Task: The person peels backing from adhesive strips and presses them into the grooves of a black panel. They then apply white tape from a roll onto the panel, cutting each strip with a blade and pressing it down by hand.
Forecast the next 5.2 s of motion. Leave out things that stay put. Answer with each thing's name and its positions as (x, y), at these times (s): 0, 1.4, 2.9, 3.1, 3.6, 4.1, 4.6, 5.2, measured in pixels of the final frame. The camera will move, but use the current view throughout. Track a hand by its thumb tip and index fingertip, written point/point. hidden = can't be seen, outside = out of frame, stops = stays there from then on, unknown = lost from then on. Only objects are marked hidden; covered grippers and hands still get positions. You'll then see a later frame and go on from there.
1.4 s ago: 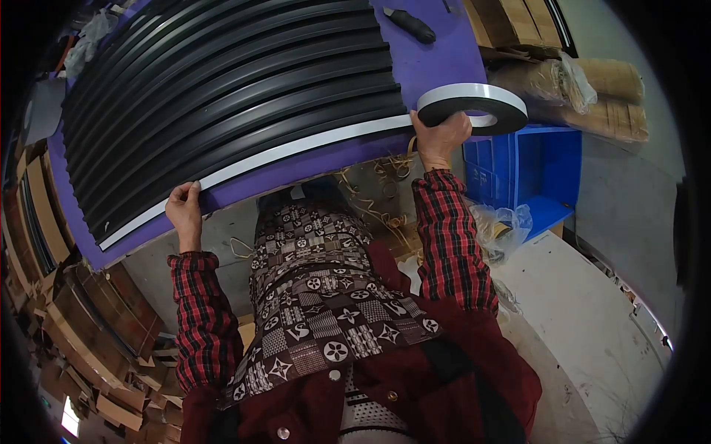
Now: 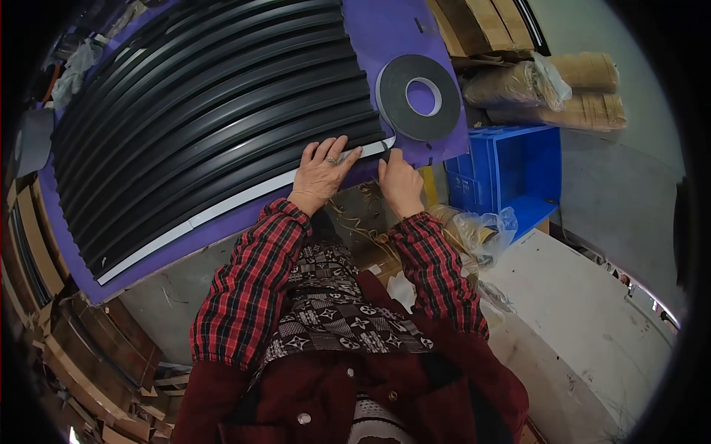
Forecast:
roll of black foam tape with white backing: (419, 98) (490, 120) (295, 188) (232, 186) (213, 179) (214, 184) (214, 182) (172, 188)
black utility knife: (387, 158) (360, 30) stops
long black plastic trim strip: (222, 206) (211, 209) (215, 229) stops
left hand: (341, 166)/(360, 150) (322, 181)/(329, 160) (136, 294)/(137, 290) (100, 281)/(101, 278) (92, 267)/(93, 266) (94, 266)/(94, 265) (92, 265)/(92, 265) (180, 227)/(170, 212)
right hand: (382, 162)/(394, 160) (510, 140)/(489, 101) (281, 202)/(278, 173) (202, 213)/(218, 177) (183, 206)/(192, 179) (183, 206)/(191, 187) (178, 203)/(191, 182) (164, 206)/(169, 178)

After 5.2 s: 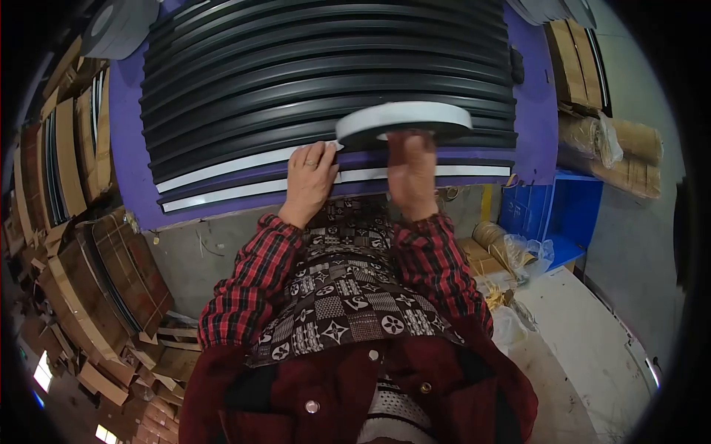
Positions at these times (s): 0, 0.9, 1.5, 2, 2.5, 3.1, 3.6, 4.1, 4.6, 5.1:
roll of black foam tape with white backing: (404, 124) (553, 142) (554, 125) (554, 125) (554, 125) (618, 152) (450, 75) (497, 115) (451, 108) (450, 109)
black utility knife: (517, 64) (517, 64) (525, 59) (518, 151) (520, 57) (512, 56) stops
long black plastic trim strip: (298, 152) (298, 152) (298, 152) (298, 152) (298, 152) (323, 154) (344, 163) (322, 170) stops
left hand: (335, 166)/(334, 147) (333, 166)/(342, 141) (500, 146)/(514, 140) (500, 146)/(511, 140) (500, 146)/(513, 140) (498, 150)/(505, 141) (343, 124)/(345, 125) (153, 182)/(158, 179) (155, 170)/(155, 170) (155, 172)/(147, 179)
right hand: (416, 137)/(402, 113) (521, 140)/(545, 135) (524, 64)/(530, 57) (518, 157)/(524, 145) (517, 65)/(531, 55) (627, 177)/(622, 148) (447, 96)/(451, 61) (455, 118)/(474, 100) (385, 119)/(411, 107) (391, 118)/(422, 113)

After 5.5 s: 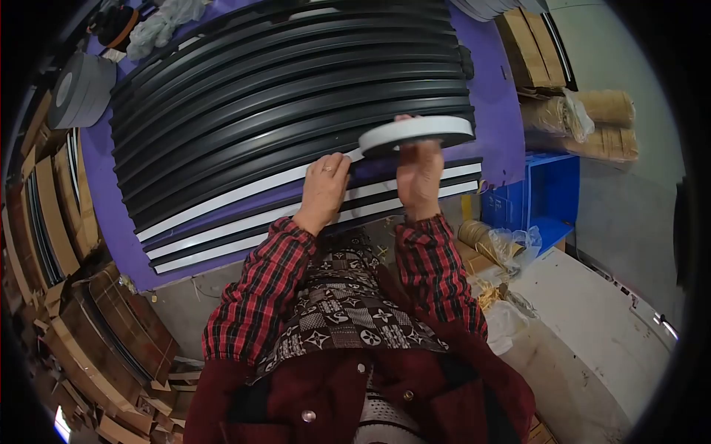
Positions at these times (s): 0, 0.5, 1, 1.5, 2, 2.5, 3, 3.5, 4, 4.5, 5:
roll of black foam tape with white backing: (417, 134) (517, 130) (506, 102) (502, 105) (502, 105) (502, 105) (572, 133) (401, 111) (431, 116) (409, 115) (411, 117)
black utility knife: (467, 62) (467, 62) (467, 62) (504, 125) (477, 147) (465, 63) stops
long black plastic trim strip: (282, 178) (282, 178) (282, 178) (282, 178) (282, 178) (282, 178) (300, 181) (310, 191) (295, 200) stops
left hand: (346, 174)/(350, 160) (345, 177)/(353, 154) (422, 154)/(430, 140) (451, 141)/(466, 132) (453, 142)/(467, 132) (455, 140)/(469, 130) (460, 144)/(468, 133) (294, 174)/(289, 173) (154, 228)/(156, 224) (136, 218)/(137, 218) (137, 218)/(137, 217)
right hand: (426, 137)/(419, 119) (484, 126)/(505, 128) (495, 83)/(511, 77) (501, 126)/(510, 110) (479, 153)/(481, 140) (472, 84)/(494, 71) (580, 132)/(575, 122) (395, 124)/(397, 90) (447, 120)/(434, 101) (353, 133)/(379, 120) (355, 134)/(385, 128)

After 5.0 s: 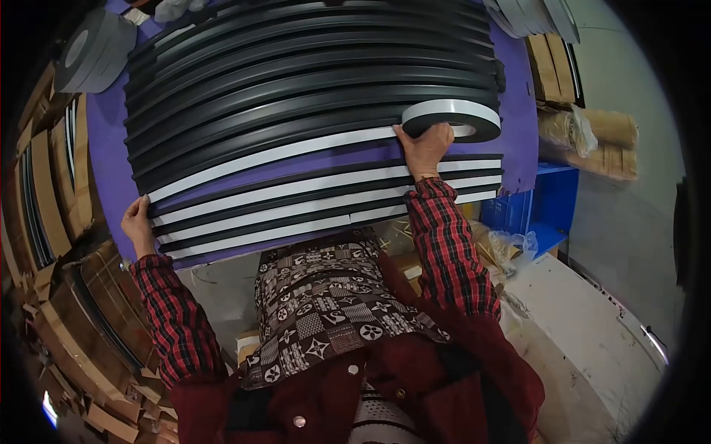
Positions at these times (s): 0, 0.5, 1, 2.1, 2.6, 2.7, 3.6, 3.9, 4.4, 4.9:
roll of black foam tape with white backing: (451, 121) (465, 124) (535, 127) (526, 107) (543, 119) (540, 121) (528, 108) (528, 108) (528, 106) (566, 131)
black utility knife: (499, 75) (499, 75) (499, 75) (530, 119) (522, 125) (516, 129) (497, 135) (498, 148) (506, 73) (506, 73)
left hand: (145, 197)/(144, 196) (389, 142)/(393, 132) (387, 142)/(404, 127) (472, 132)/(484, 123) (417, 121)/(421, 102) (417, 121)/(420, 101) (481, 132)/(496, 124) (484, 132)/(494, 123) (483, 131)/(496, 123) (478, 127)/(483, 121)
right hand: (396, 129)/(425, 128) (446, 128)/(447, 109) (504, 122)/(521, 124) (522, 116)/(528, 116) (516, 120)/(526, 122) (512, 123)/(523, 124) (500, 136)/(504, 137) (501, 149)/(506, 149) (506, 98)/(527, 92) (580, 144)/(570, 124)

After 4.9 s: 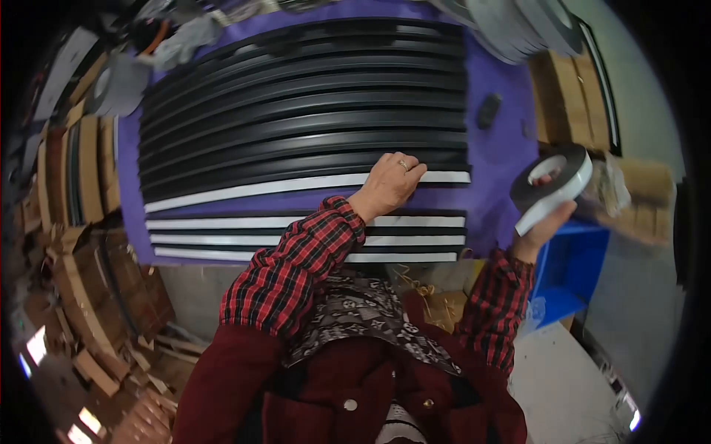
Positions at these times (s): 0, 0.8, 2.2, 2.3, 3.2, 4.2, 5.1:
roll of black foam tape with white backing: (551, 182) (342, 146) (392, 144) (377, 148) (519, 162) (513, 137) (513, 137)
black utility knife: (488, 110) (488, 110) (488, 110) (488, 110) (488, 110) (492, 101) (516, 110)
long black plastic trim strip: (289, 185) (284, 210) stops
left hand: (416, 178)/(423, 171) (173, 199)/(178, 193) (165, 170)/(161, 167) (256, 163)/(256, 155) (327, 168)/(345, 155) (440, 159)/(454, 151) (443, 159)/(453, 150)
right hand: (567, 200)/(557, 172) (356, 161)/(349, 133) (328, 161)/(361, 149) (313, 157)/(350, 137) (478, 150)/(501, 154) (481, 96)/(503, 93) (511, 103)/(519, 96)

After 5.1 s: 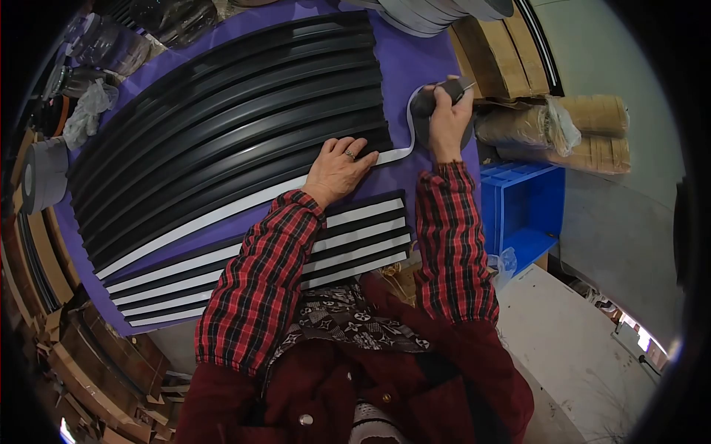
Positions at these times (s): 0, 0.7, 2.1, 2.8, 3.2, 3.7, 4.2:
roll of black foam tape with white backing: (441, 115) (441, 115) (441, 115) (441, 115) (530, 150) (335, 162) (230, 194)
black utility knife: (440, 95) (404, 165) (399, 164) (408, 82) stops
long black plastic trim strip: (230, 210) (230, 210) (230, 210) (230, 210) (229, 205) (225, 221) (179, 250)
left hand: (367, 166)/(377, 154) (360, 161)/(370, 150) (364, 168)/(375, 157) (368, 169)/(376, 156) (367, 170)/(377, 157) (182, 229)/(182, 229) (124, 261)/(129, 257)
right hand: (433, 91)/(441, 79) (400, 170)/(415, 158) (397, 171)/(405, 155) (399, 94)/(431, 77) (534, 144)/(530, 137) (335, 173)/(338, 138) (248, 220)/(227, 184)

